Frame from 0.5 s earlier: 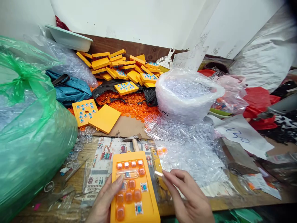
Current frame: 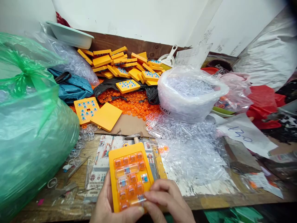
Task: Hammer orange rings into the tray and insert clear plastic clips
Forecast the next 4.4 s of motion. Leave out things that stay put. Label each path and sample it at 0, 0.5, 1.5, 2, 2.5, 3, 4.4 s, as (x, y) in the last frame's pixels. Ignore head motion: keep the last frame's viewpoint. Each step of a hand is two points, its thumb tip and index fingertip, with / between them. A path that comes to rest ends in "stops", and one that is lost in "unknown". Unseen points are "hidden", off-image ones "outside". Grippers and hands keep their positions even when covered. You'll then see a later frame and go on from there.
yellow-orange keypad tray with orange caps: (133, 183) (131, 180) hidden hidden (134, 178) (128, 171) (125, 170)
long clear plastic clip: (129, 174) (128, 176) hidden hidden (137, 182) (131, 171) (125, 172)

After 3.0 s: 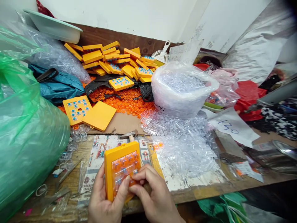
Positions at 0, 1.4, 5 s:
yellow-orange keypad tray with orange caps: (123, 172) (120, 170) (118, 162)
long clear plastic clip: (125, 172) (121, 172) (116, 153)
right hand: (135, 183)/(135, 186) (132, 185)/(130, 189) (205, 104)/(204, 94)

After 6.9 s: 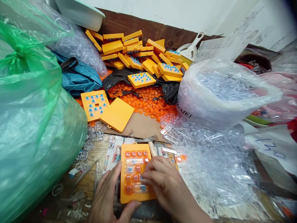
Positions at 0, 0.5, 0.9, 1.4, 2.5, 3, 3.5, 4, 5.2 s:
left hand: (129, 194)/(120, 167) (131, 192)/(120, 166) (130, 192)/(120, 166) (130, 193)/(120, 167) (128, 196)/(119, 168) (86, 179)/(92, 163) (98, 175)/(100, 162) (136, 195)/(139, 186) (112, 186)/(116, 179)
right hand: (146, 175)/(141, 180) (148, 171)/(144, 180) (145, 171)/(143, 180) (145, 171)/(141, 178) (147, 172)/(149, 184) (162, 182)/(153, 168) (152, 196)/(146, 175) (146, 174)/(146, 180) (153, 171)/(147, 172)

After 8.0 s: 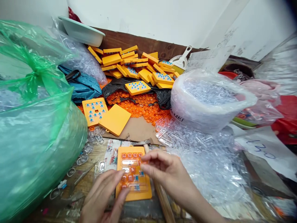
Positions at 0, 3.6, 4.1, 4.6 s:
wooden-handled hammer: (159, 189) hidden hidden (166, 189)
left hand: (122, 187)/(124, 175) (137, 191)/(142, 186) (138, 191)/(141, 184) (137, 190)/(143, 182)

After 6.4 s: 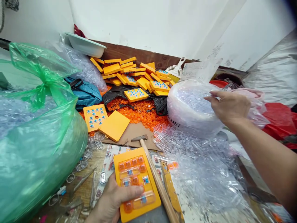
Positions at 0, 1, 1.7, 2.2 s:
yellow-orange keypad tray with orange caps: (136, 183) (139, 187) (134, 186) (138, 190)
long clear plastic clip: (129, 172) (133, 175) (132, 188) (134, 192)
long clear plastic clip: (144, 199) (146, 205) (142, 206) (146, 216)
left hand: (146, 189)/(144, 169) (145, 183)/(143, 170) (143, 187)/(140, 178) (147, 193)/(143, 178)
right hand: (211, 91)/(212, 93) (158, 191)/(150, 180) (145, 191)/(145, 163) (146, 196)/(148, 171)

